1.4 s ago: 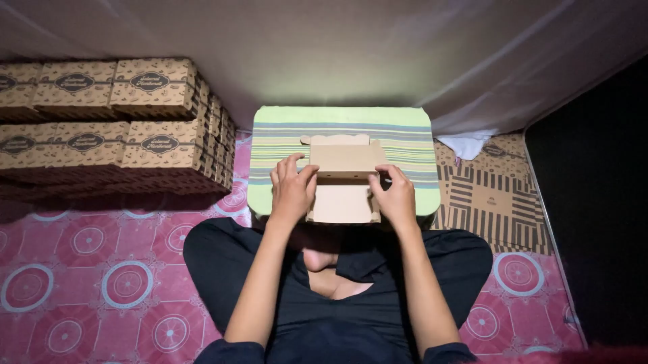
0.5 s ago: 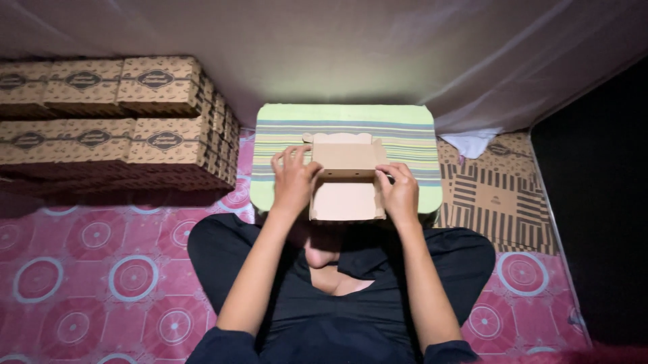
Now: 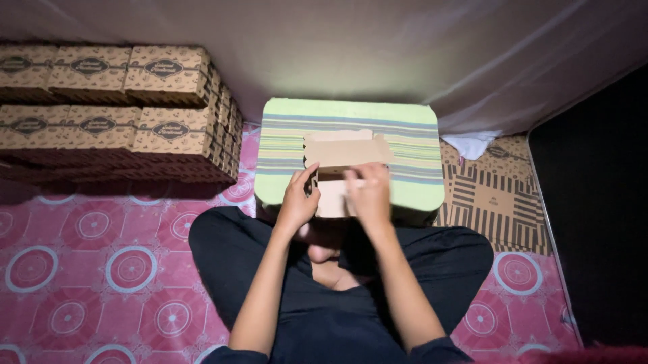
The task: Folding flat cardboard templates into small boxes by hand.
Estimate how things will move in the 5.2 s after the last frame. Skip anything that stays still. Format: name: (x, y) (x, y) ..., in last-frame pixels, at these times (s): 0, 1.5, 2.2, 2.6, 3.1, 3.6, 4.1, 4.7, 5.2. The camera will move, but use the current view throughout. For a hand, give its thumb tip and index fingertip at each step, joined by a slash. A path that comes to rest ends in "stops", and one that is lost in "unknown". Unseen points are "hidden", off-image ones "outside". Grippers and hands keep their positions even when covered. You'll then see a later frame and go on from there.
brown printed cardboard box: (342, 174) (350, 176) (351, 181) (353, 181) (354, 179) (355, 180) (352, 182) (344, 177) (346, 177)
left hand: (314, 192)/(317, 164) (318, 181)/(308, 168) (317, 183)/(309, 167) (315, 183)/(307, 169) (316, 180)/(313, 172) (325, 187)/(315, 173) (316, 182)/(317, 175) (372, 182)/(363, 171) (372, 182)/(372, 179)
right hand: (349, 173)/(351, 171) (325, 186)/(322, 178) (323, 187)/(322, 180) (319, 187)/(323, 178) (320, 187)/(326, 180) (328, 182)/(330, 185) (330, 189)/(327, 182) (376, 191)/(386, 175) (380, 184)/(388, 174)

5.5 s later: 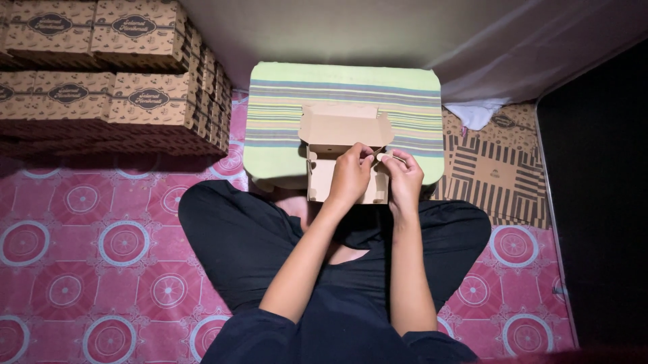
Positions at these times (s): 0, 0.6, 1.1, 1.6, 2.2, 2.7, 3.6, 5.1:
brown printed cardboard box: (346, 152) (344, 152) (342, 150) (343, 148) (346, 152) (358, 153) (362, 170) (364, 171)
left hand: (371, 159)/(372, 155) (377, 165)/(377, 161) (375, 164)/(377, 159) (371, 165)/(380, 153) (300, 132)/(288, 123) (324, 136)/(323, 112) (336, 132)/(341, 127) (344, 143)/(349, 138)
right hand: (384, 158)/(393, 151) (384, 156)/(392, 153) (382, 156)/(384, 154) (378, 154)/(383, 146) (387, 159)/(388, 152) (362, 126)/(369, 109) (348, 136)/(349, 126) (352, 146)/(358, 134)

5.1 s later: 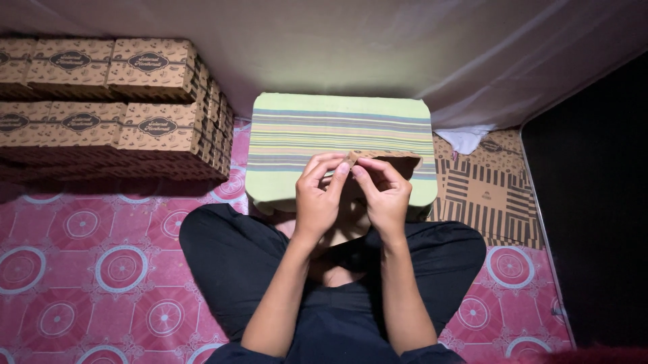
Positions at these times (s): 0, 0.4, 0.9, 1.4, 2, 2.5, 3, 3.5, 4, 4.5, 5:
brown printed cardboard box: (364, 190) (364, 189) (375, 190) (351, 200) (359, 201) (359, 199) (353, 195) (359, 183) (380, 187) (375, 198) (372, 222)
left hand: (346, 165)/(350, 161) (349, 169)/(350, 160) (354, 171)/(353, 157) (310, 156)/(311, 144) (324, 164)/(315, 159) (360, 177)/(362, 168) (360, 183)/(360, 172) (359, 182)/(364, 169) (380, 189)/(386, 173) (385, 194)/(388, 190) (394, 213)/(394, 208)
right hand: (353, 168)/(358, 157) (353, 171)/(360, 163) (353, 169)/(355, 163) (379, 180)/(379, 174) (386, 177)/(392, 175) (376, 174)/(376, 177) (362, 173)/(364, 172) (365, 183)/(367, 175) (386, 185)/(398, 175) (400, 195)/(398, 192) (399, 219)/(403, 210)

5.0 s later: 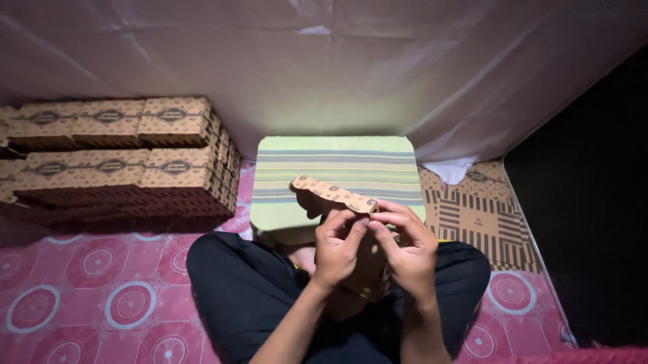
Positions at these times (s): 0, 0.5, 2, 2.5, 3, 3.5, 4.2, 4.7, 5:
brown printed cardboard box: (350, 227) (366, 241) (340, 178) (340, 178) (337, 181) (331, 190) (148, 189) (20, 164) (28, 163)
left hand: (370, 221)/(370, 218) (378, 245)/(398, 214) (314, 202)/(318, 187) (312, 202)/(318, 187) (317, 199)/(312, 199) (310, 206)/(302, 202) (145, 217)/(141, 217) (1, 183)/(13, 191) (15, 178)/(22, 184)
right hand: (371, 222)/(373, 215) (398, 221)/(410, 203) (373, 199)/(365, 183) (373, 207)/(365, 191) (354, 217)/(363, 193) (357, 209)/(368, 195) (342, 192)/(344, 184) (362, 188)/(363, 184) (362, 190)/(361, 187)

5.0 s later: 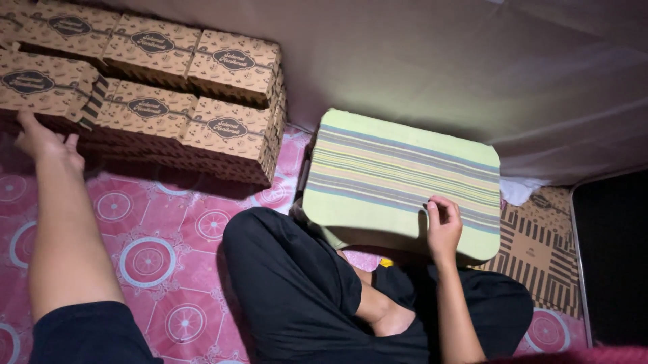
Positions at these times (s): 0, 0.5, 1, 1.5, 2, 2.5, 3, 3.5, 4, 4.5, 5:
brown printed cardboard box: (36, 87) (43, 84) (102, 96) stops
flat striped cardboard template: (532, 245) (532, 245) (532, 245) (532, 245) (532, 245) (532, 245) (532, 245) (532, 245) (533, 243) (533, 241) (570, 254)
left hand: (20, 105)/(28, 111) (30, 103)/(40, 105) (143, 123)/(116, 109) (347, 185)/(335, 158) stops
right hand: (432, 206)/(432, 201) (429, 208)/(429, 204) (433, 203)/(429, 199) (453, 199)/(466, 188) (460, 195)/(473, 176) (481, 226)/(512, 211) (476, 236)/(506, 225) (483, 241)/(505, 211) (490, 235)/(504, 219) (516, 240)/(520, 234) (593, 238)/(585, 244)

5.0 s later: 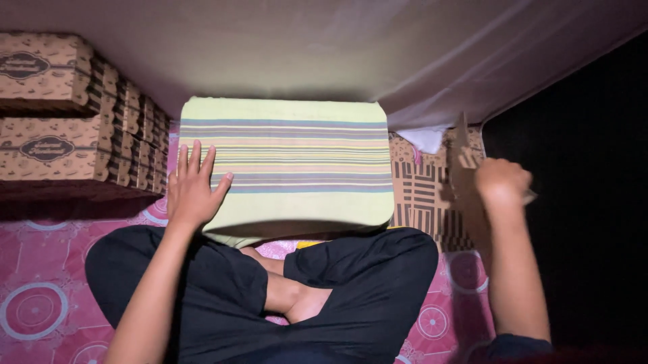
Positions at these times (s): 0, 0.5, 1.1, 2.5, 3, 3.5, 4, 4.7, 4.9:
flat striped cardboard template: (474, 192) (490, 225) (286, 177) (258, 176) (259, 172) (268, 168) (267, 169) (275, 172) (276, 174)
left hand: (231, 176)/(213, 150) (273, 201)/(251, 154) (227, 183)/(224, 177) (296, 196)/(287, 163) (297, 195)/(287, 163) (300, 193)/(290, 161) (299, 194)/(289, 161) (278, 227)/(271, 190) (275, 216)/(268, 187)
right hand: (494, 170)/(490, 178) (500, 255)/(479, 203) (387, 142)/(388, 138) (318, 196)/(325, 184) (304, 158)/(327, 137) (307, 139)/(328, 117) (305, 221)/(335, 192) (332, 223)/(330, 195) (337, 224)/(338, 191)

